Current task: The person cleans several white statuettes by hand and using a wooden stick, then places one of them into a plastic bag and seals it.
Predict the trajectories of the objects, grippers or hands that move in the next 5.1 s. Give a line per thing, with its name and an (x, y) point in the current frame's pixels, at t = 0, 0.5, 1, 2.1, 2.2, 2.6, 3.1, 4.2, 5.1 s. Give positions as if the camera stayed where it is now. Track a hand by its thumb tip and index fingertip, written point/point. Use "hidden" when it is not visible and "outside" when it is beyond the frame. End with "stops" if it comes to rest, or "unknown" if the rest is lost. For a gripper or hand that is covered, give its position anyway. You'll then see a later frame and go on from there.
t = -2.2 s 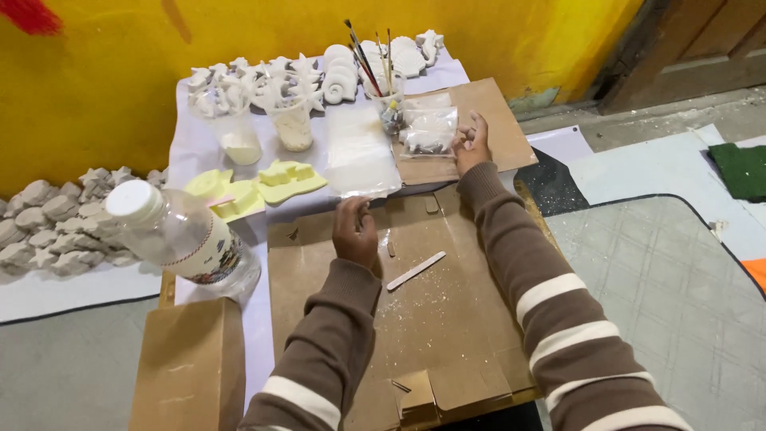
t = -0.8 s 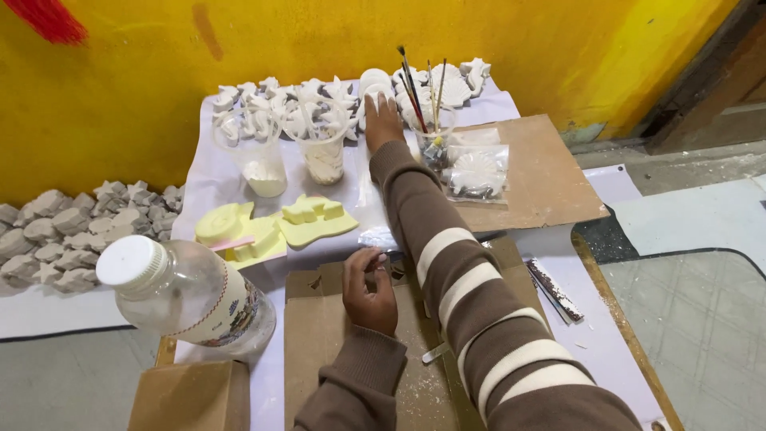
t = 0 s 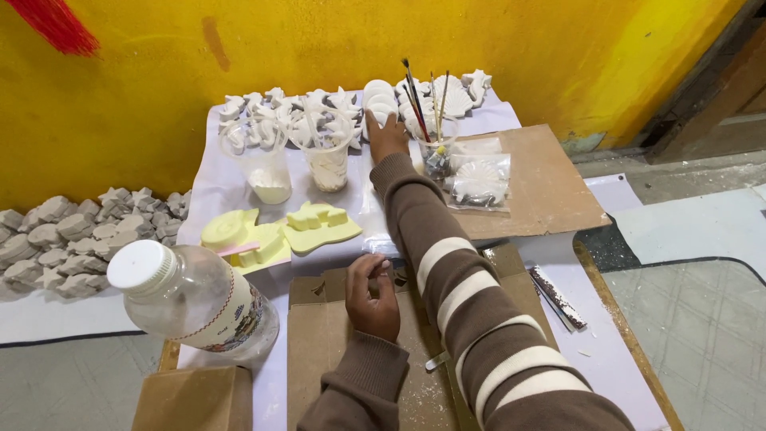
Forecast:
white snail-shell statuette: (382, 111) (380, 114) (395, 215) (396, 363) (390, 353) (395, 358) (412, 363) (459, 391) (441, 398)
flat wooden stick: (437, 360) (437, 360) (437, 360) (445, 348) (444, 356) (466, 316) (471, 318) (478, 357) (468, 351)
left hand: (378, 269)/(382, 256) (377, 266)/(380, 256) (375, 273)/(379, 262) (369, 331)/(380, 314) (371, 332)/(374, 311) (393, 332)/(386, 309) (403, 341)/(400, 314) (455, 389)/(455, 345) (421, 358)/(427, 336)
right hand: (378, 139)/(372, 115) (377, 129)/(382, 112) (407, 203)/(412, 201) (459, 358)/(451, 340) (454, 358)/(456, 349) (475, 333)/(469, 313) (480, 329)/(472, 324) (467, 367)/(461, 351) (472, 367)/(466, 350)

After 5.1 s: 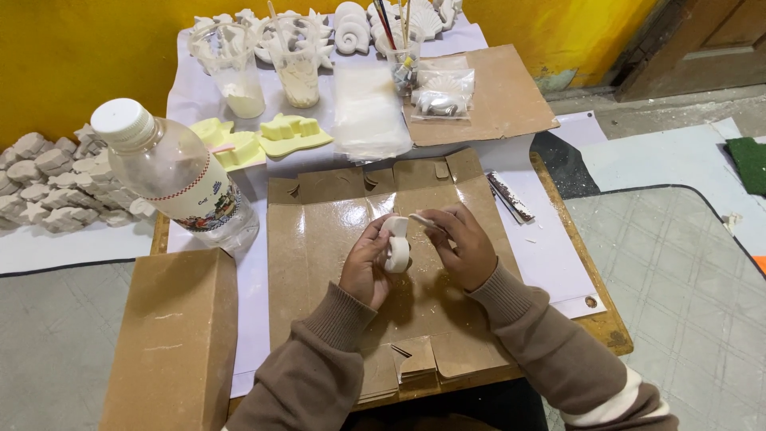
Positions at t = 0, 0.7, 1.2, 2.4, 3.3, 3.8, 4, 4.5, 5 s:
flat wooden stick: (425, 221) (416, 228) (408, 235) (408, 239) (405, 244) (405, 244) (402, 246) (411, 233) (420, 225)
left hand: (384, 230)/(391, 217) (388, 238)/(391, 211) (385, 237)/(387, 210) (383, 232)/(391, 214) (384, 229)/(390, 207) (384, 225)/(389, 208) (380, 221)/(389, 207) (357, 222)/(386, 217) (363, 228)/(380, 227)
right hand: (426, 228)/(420, 211) (420, 231)/(415, 223) (416, 237)/(409, 232) (415, 243)/(408, 236) (412, 246)/(403, 239) (411, 246)/(402, 238) (409, 249)/(398, 241) (415, 237)/(410, 228) (421, 232)/(421, 222)

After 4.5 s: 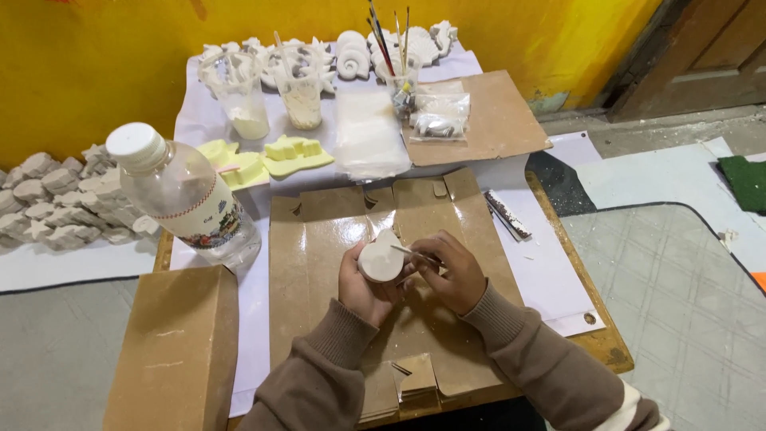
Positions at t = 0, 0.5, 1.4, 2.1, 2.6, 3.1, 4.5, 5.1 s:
flat wooden stick: (409, 253) (418, 245) (432, 237) (417, 238) (417, 242) (410, 244) (405, 249) (403, 250)
left hand: (358, 242)/(386, 237) (363, 248)/(380, 246) (384, 251)/(379, 245) (392, 254)/(383, 237) (386, 253)/(379, 237) (385, 253)/(374, 238) (378, 246)/(367, 252) (382, 249)/(385, 242)
right hand: (414, 257)/(409, 248) (420, 252)/(419, 243) (431, 239)/(431, 230) (425, 243)/(419, 233) (422, 245)/(416, 236) (420, 247)/(414, 240) (417, 254)/(409, 245) (414, 252)/(407, 245)

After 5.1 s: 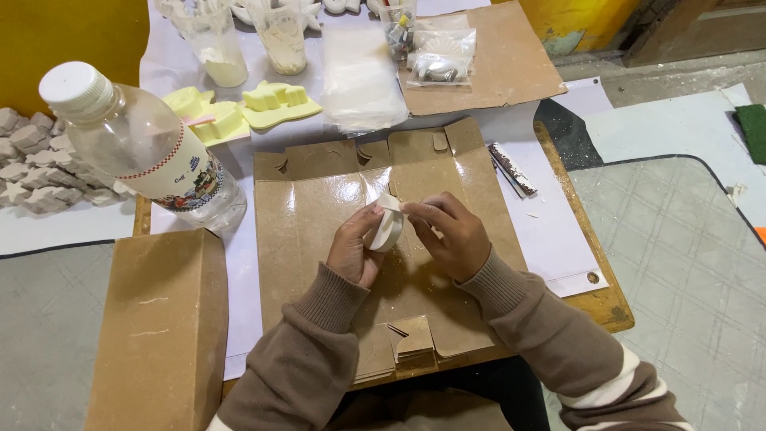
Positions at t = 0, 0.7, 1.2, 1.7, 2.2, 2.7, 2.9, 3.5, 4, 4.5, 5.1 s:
flat wooden stick: (400, 211) (389, 225) (388, 223) (388, 219) (381, 227) (386, 222) (379, 232) (375, 236) (374, 243) (376, 239) (383, 223)
left hand: (377, 210)/(381, 201) (374, 211)/(379, 202) (374, 210)/(373, 192) (371, 214)/(370, 198) (369, 207)/(364, 195) (367, 205)/(358, 209) (363, 203)/(353, 210) (361, 202)/(356, 209) (359, 205)/(355, 214) (360, 205)/(362, 207) (366, 203)/(368, 205)
right hand: (412, 213)/(404, 206) (409, 224)/(395, 221) (407, 225)/(395, 220) (405, 222)/(390, 216) (401, 230)/(389, 226) (403, 226)/(390, 218) (400, 234)/(385, 228) (398, 236)/(380, 232) (397, 243)/(379, 238) (398, 239)/(381, 235) (404, 227)/(390, 221)

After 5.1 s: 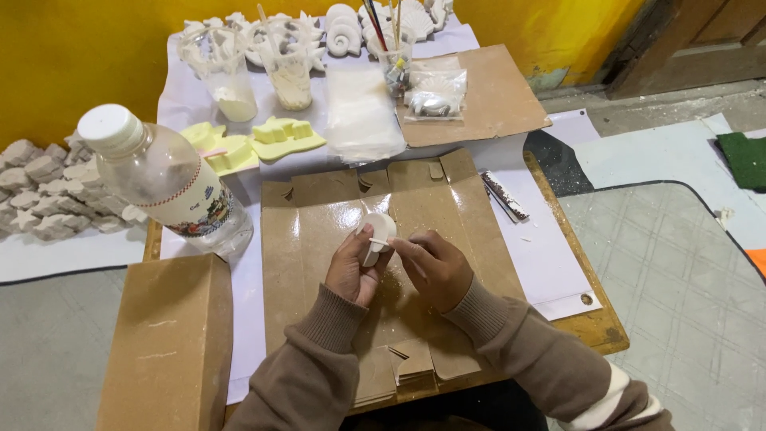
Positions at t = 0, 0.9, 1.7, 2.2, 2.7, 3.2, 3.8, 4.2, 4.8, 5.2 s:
flat wooden stick: (384, 243) (395, 233) (381, 248) (395, 234) (394, 250) (396, 255) (418, 221) (397, 225) (393, 233) (395, 231)
right hand: (404, 246)/(391, 241) (409, 239)/(398, 230) (401, 251)/(386, 248) (413, 237)/(398, 234) (406, 252)/(391, 250) (398, 253)/(394, 240) (423, 232)/(413, 208) (411, 231)/(401, 222) (410, 236)/(399, 230) (409, 235)/(401, 230)

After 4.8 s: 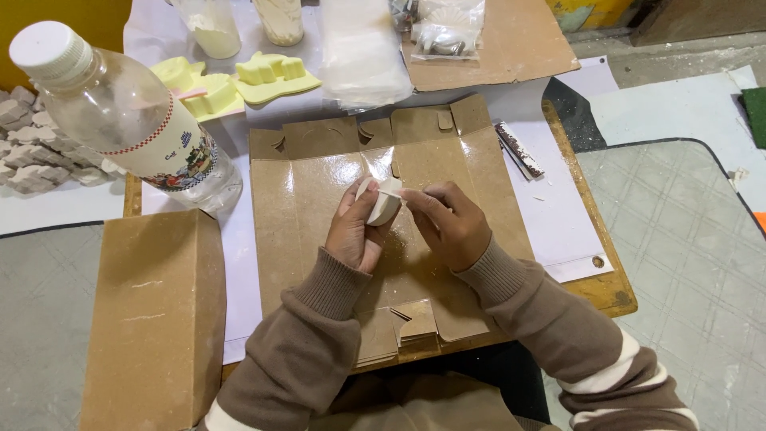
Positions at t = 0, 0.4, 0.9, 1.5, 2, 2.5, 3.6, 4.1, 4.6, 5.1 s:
flat wooden stick: (396, 195) (398, 194) (387, 205) (393, 204) (380, 224) (396, 209) (391, 212) (385, 223) (396, 207) (400, 200)
left hand: (370, 182)/(365, 182) (367, 187)/(362, 182) (368, 185)/(361, 185) (367, 189)/(363, 188) (361, 189)/(357, 195) (370, 188)/(374, 180) (363, 191)/(363, 192) (363, 188)/(361, 193) (364, 190)/(367, 188) (366, 184)/(364, 194)
right hand: (415, 199)/(403, 192) (414, 198)/(405, 192) (406, 205)/(396, 201) (410, 208)/(402, 202) (400, 223)/(392, 221) (410, 211)/(402, 206) (412, 212)/(397, 212) (406, 222)/(399, 224) (411, 205)/(402, 207) (420, 201)/(410, 202)

